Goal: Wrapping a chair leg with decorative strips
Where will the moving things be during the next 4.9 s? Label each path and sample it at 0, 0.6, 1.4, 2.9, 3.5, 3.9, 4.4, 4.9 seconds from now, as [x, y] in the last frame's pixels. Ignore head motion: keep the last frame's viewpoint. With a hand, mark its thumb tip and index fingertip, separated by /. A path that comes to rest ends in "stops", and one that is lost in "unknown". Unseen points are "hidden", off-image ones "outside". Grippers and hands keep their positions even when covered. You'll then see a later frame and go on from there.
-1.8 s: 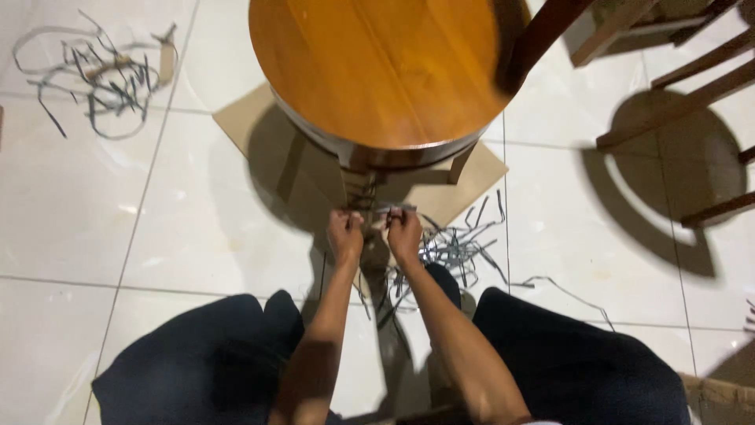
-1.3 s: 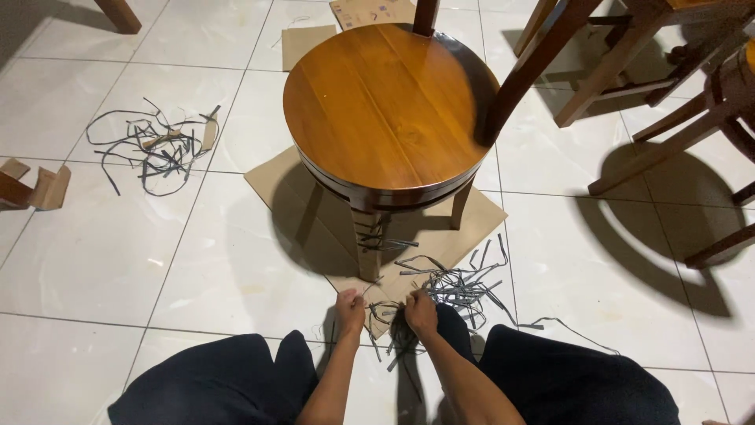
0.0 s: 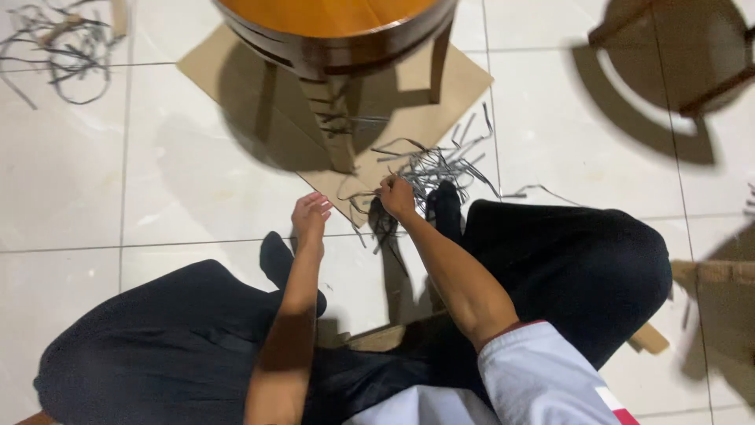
dark plastic strip: hidden [418, 152] [377, 111] [351, 169] [346, 169] [347, 165] [348, 159] [347, 155]
tangled pile of dark plastic strips: [429, 171] [412, 167] [427, 168] stops
left hand: [317, 207]/[316, 195] [338, 203]/[337, 193] [327, 193]/[325, 185] [335, 161]/[339, 164] [331, 166]/[334, 172] [337, 170]/[341, 176] [343, 176]/[346, 171] [340, 154]/[340, 162]
right hand: [385, 183]/[382, 185] [419, 164]/[418, 158] [398, 135]/[395, 129] [365, 156]/[368, 159] [355, 156]/[357, 157] [349, 152]/[354, 156] [347, 155]/[339, 153] [350, 162]/[343, 158]

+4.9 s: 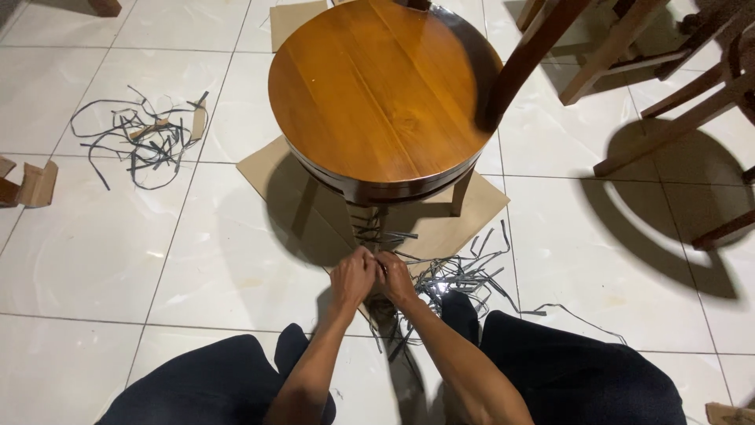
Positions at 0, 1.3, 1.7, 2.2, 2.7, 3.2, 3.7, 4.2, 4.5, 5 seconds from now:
left hand: [368, 257]/[367, 263] [370, 258]/[367, 260] [359, 256]/[356, 256] [349, 257]/[349, 258] [362, 258]/[361, 261] [365, 262]/[362, 262] [363, 257]/[365, 256] [366, 256]/[367, 257] [365, 261]/[366, 262] [364, 260]/[362, 261]
right hand: [376, 264]/[370, 260] [383, 262]/[376, 259] [381, 250]/[383, 249] [393, 249]/[388, 244] [391, 248]/[392, 242] [388, 256]/[391, 251] [378, 261]/[373, 264] stops

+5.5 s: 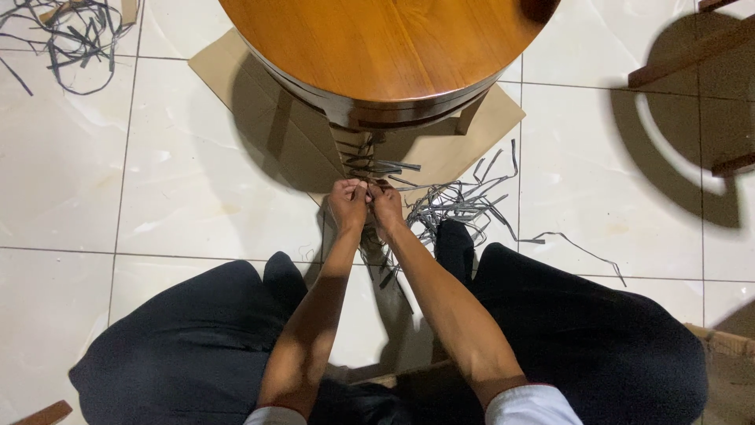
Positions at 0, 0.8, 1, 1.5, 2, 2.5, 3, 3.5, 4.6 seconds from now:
dark plastic strip: [369, 187] [368, 179] [367, 179] [366, 178] [370, 181] [375, 185] [375, 182] [368, 167] [368, 167]
left hand: [357, 181]/[354, 181] [363, 180]/[362, 181] [361, 180]/[359, 181] [357, 176]/[348, 174] [359, 181]/[352, 181] [369, 182]/[369, 182] [359, 181]/[357, 184] [350, 214]/[346, 211] [414, 298]/[408, 292]
right hand: [370, 186]/[369, 195] [371, 180]/[368, 178] [369, 178]/[364, 179] [367, 175]/[363, 181] [372, 181]/[374, 177] [372, 185]/[378, 183] [388, 188]/[385, 182] [416, 204]/[417, 209] [411, 189]/[412, 188]

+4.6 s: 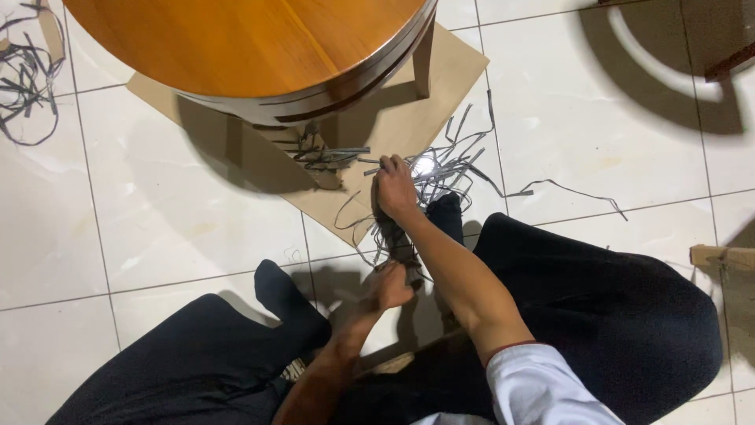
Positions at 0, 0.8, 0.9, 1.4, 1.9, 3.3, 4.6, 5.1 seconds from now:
dark plastic strip: [375, 165] [337, 216] [335, 223] [389, 204] [382, 146] [333, 194] [341, 198] [334, 202]
tangled pile of dark plastic strips: [425, 189] [399, 234] stops
left hand: [408, 288]/[402, 282] [331, 216]/[337, 216] [332, 220]/[335, 219] [290, 239]/[292, 234] [317, 217]/[307, 211] [319, 189]/[326, 199] [340, 203]/[346, 217] [335, 202]/[339, 203]
right hand: [378, 180]/[379, 177] [343, 237]/[334, 231] [341, 241]/[338, 230] [393, 212]/[387, 215] [388, 156]/[383, 154] [340, 190]/[347, 199] [345, 189]/[347, 193] [334, 201]/[337, 200]

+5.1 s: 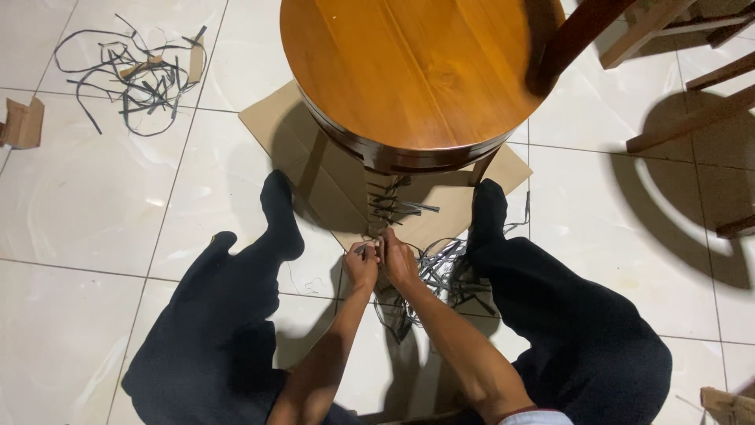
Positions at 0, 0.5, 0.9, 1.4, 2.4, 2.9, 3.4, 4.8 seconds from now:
left hand: [371, 244]/[374, 246] [364, 238]/[364, 239] [365, 236]/[367, 241] [372, 248]/[379, 243] [367, 242]/[365, 240] [359, 250]/[362, 251] [359, 242]/[357, 247] [372, 251]/[369, 248]
right hand: [379, 240]/[381, 240] [382, 234]/[381, 244] [377, 241]/[372, 248] [383, 243]/[379, 253] [377, 245]/[377, 243] [396, 255]/[390, 244] [395, 241]/[393, 245] [382, 253]/[379, 250]

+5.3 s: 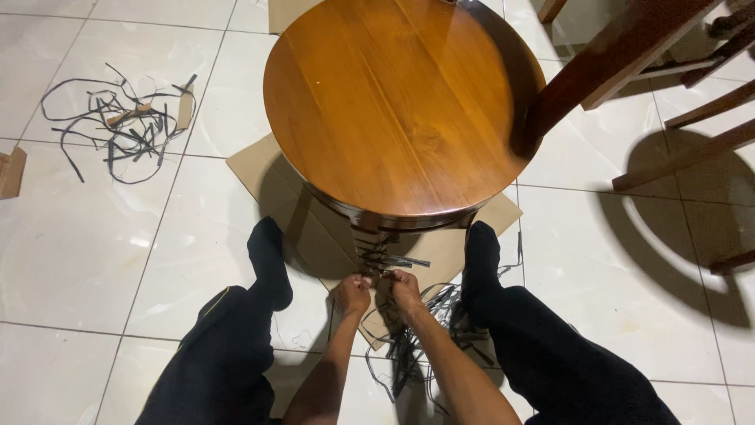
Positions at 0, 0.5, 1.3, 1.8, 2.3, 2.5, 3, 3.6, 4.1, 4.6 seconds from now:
left hand: [365, 281]/[364, 288] [373, 271]/[371, 274] [371, 275]/[371, 275] [371, 280]/[370, 278] [371, 277]/[366, 278] [369, 273]/[366, 272] [366, 273]/[364, 270] [368, 274]/[371, 279] [367, 281]/[368, 283] [375, 282]/[372, 286]
right hand: [389, 280]/[384, 286] [390, 283]/[383, 290] [385, 276]/[382, 277] [381, 277]/[378, 276] [378, 277]/[377, 273] [380, 273]/[375, 270] [381, 273]/[376, 273] [389, 274]/[391, 278] [400, 267]/[403, 270] [400, 267]/[407, 277]

